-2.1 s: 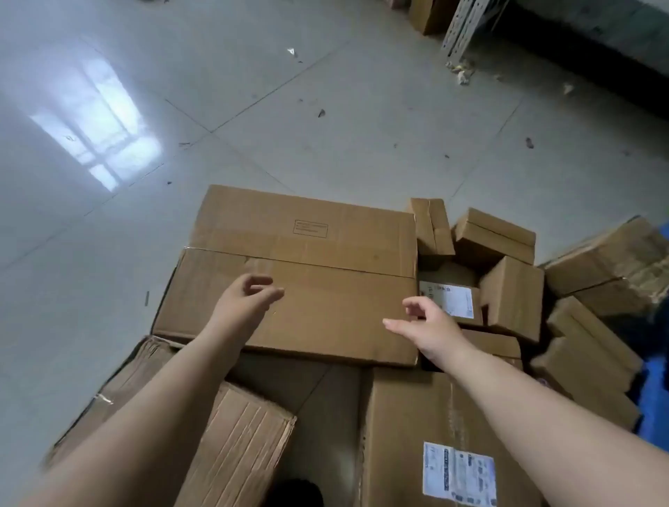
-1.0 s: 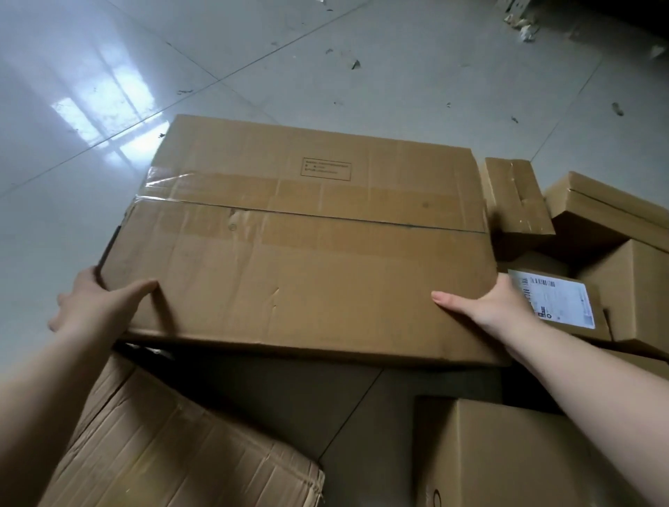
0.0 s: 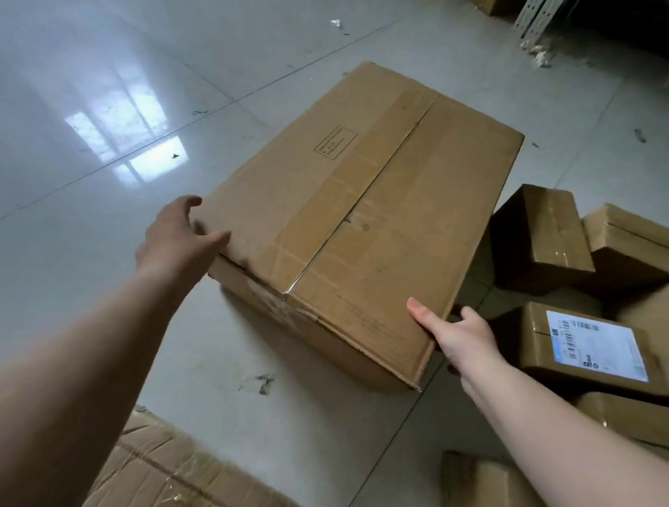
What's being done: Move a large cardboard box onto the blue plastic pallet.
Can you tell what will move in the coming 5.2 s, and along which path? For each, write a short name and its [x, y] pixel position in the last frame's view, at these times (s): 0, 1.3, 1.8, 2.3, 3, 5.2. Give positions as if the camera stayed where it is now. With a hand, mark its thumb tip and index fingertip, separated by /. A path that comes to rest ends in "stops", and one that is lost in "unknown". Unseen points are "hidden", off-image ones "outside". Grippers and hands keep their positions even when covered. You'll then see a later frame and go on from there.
large flat cardboard box with small stamp: [361, 220] [419, 170] hidden hidden hidden hidden
left hand: [228, 230]/[198, 200] [199, 162]/[185, 194] unknown
right hand: [408, 296]/[445, 303] outside/[572, 185] unknown

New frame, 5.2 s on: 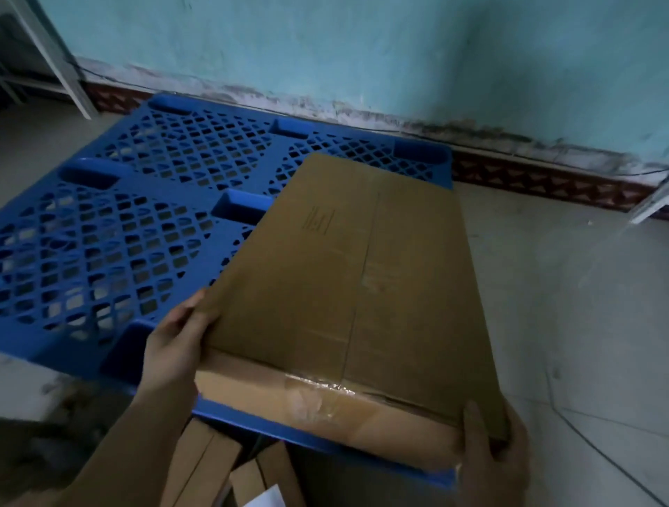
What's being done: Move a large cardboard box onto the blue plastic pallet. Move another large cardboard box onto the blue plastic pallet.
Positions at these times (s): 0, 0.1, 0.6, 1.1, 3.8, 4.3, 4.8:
large flat cardboard box with small stamp: [355, 303] [353, 285] [319, 242] [328, 227] stops
left hand: [210, 306]/[209, 290] [221, 293]/[216, 280] [209, 284]/[192, 265] outside unknown
right hand: [493, 380]/[522, 374] [438, 381]/[474, 376] [354, 312]/[402, 290] [104, 325]/[115, 220] unknown

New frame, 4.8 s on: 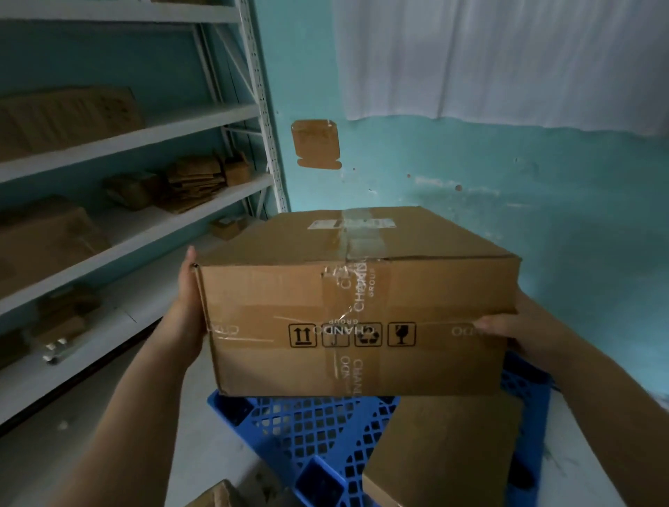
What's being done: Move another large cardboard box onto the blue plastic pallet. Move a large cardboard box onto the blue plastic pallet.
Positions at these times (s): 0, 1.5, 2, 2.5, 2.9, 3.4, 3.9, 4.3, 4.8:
large cardboard box with white shipping label: [361, 298] hidden hidden [357, 375] [354, 395] stops

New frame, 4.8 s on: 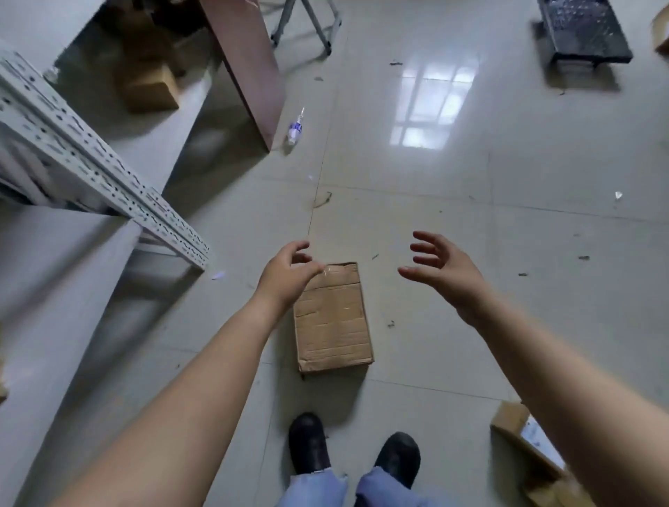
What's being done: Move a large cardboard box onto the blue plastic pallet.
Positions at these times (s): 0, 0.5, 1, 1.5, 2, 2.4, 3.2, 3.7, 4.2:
worn creased cardboard box: [332, 319] [332, 319] [335, 304] [477, 116] hidden hidden hidden hidden hidden
left hand: [322, 263]/[311, 242] [312, 347]/[301, 332] [318, 331]/[311, 322] [408, 83]/[399, 61] unknown
right hand: [397, 270]/[410, 234] [344, 342]/[356, 324] [356, 320]/[368, 311] [563, 112]/[556, 118] unknown

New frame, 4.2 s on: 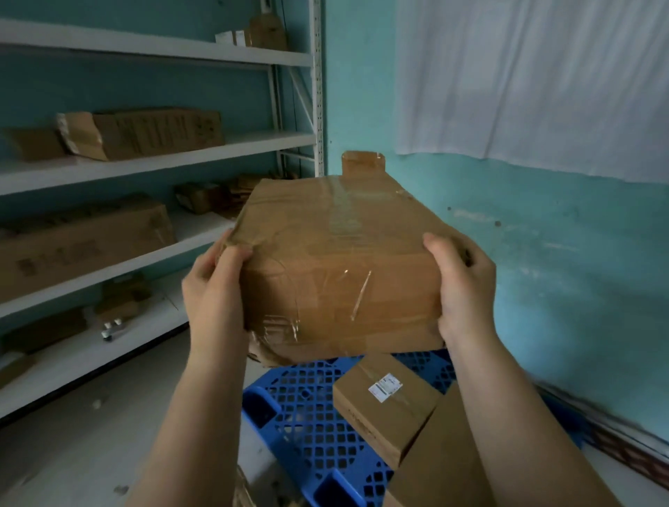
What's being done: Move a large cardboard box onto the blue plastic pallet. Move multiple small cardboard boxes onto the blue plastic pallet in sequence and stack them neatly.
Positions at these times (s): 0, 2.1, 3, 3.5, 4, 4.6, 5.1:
worn creased cardboard box: [345, 261] [332, 463] [377, 443] stops
YIZAN printed cardboard box: [230, 503] [230, 503] [230, 503] [230, 503] [221, 491] [290, 384] [352, 425]
left hand: [248, 244]/[240, 236] [323, 494]/[310, 476] [257, 426]/[250, 419] outside outside [281, 399]/[272, 394] [365, 461]/[368, 449]
right hand: [424, 235]/[423, 228] outside/[327, 469] [283, 426]/[290, 406] outside/[242, 483] outside/[240, 495] [307, 394]/[313, 394] [364, 465]/[355, 462]

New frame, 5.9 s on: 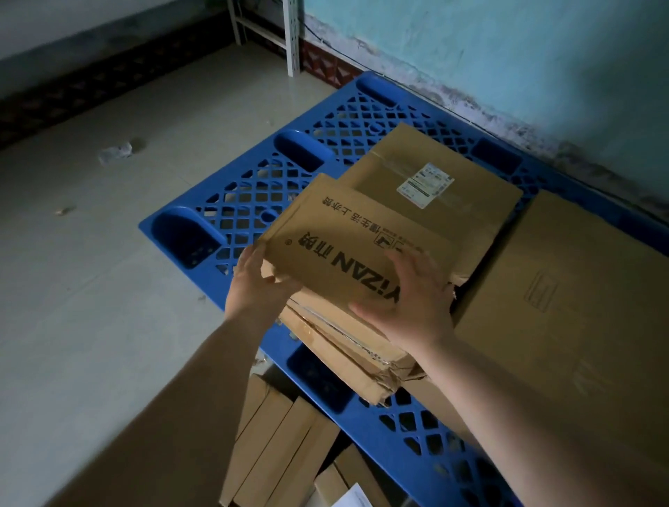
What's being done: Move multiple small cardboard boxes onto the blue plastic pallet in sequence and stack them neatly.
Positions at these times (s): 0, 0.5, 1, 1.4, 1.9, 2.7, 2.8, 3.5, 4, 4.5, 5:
YIZAN printed cardboard box: [361, 261] [401, 258] stops
small plain cardboard box: [254, 434] [254, 434] [254, 434] [244, 429] [190, 360] [480, 10] [480, 65] [462, 143] [423, 172] stops
left hand: [299, 278]/[259, 234] [299, 284]/[271, 237] [208, 432]/[177, 410] [232, 486]/[198, 477] [151, 390]/[95, 371] [502, 31]/outside [507, 90]/[455, 29] [497, 196]/[451, 155] [390, 192]/[378, 177] [246, 192]/[223, 168] [92, 384]/[59, 351]
right hand: [348, 295]/[387, 244] [307, 324]/[339, 254] [240, 423]/[258, 362] [262, 444]/[281, 382] [212, 342]/[248, 304] [530, 3]/outside [523, 49]/[552, 30] [510, 120]/[534, 123] [428, 171]/[449, 182] [268, 155]/[319, 95] [152, 348]/[198, 271]

